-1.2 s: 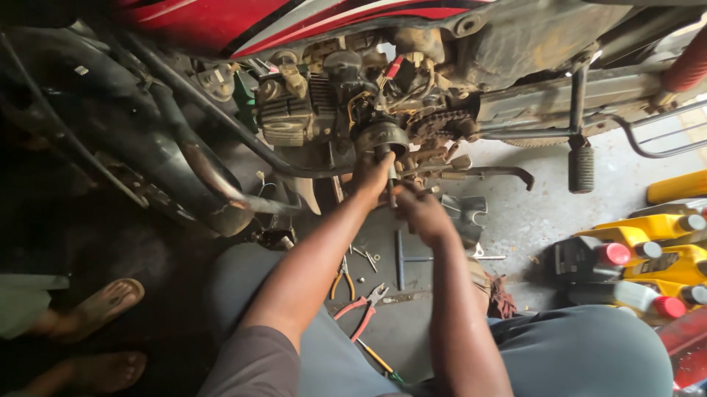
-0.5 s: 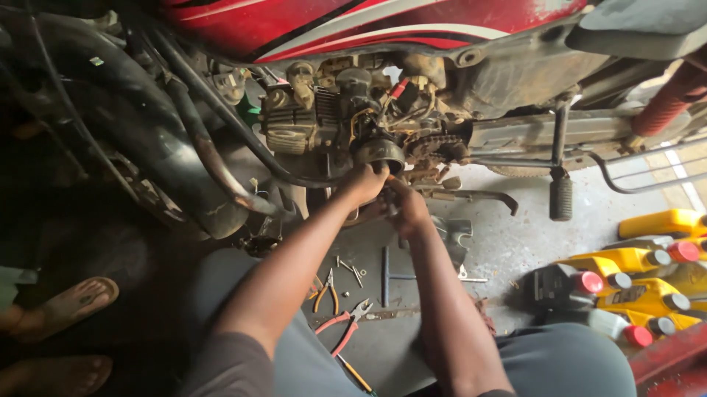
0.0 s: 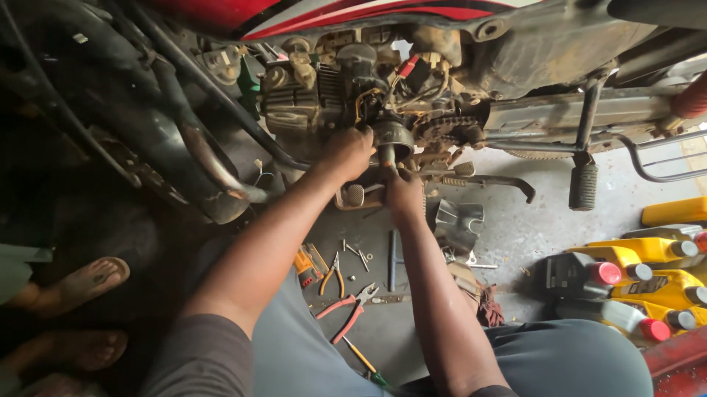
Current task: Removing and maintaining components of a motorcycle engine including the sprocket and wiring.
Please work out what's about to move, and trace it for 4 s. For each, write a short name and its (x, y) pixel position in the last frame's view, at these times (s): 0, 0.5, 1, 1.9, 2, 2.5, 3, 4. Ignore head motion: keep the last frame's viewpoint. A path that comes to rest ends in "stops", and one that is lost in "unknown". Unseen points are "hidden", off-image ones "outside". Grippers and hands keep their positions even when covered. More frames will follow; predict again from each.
cylindrical metal flywheel puller with bolt: (387, 160) (388, 163) (387, 167) (387, 170) stops

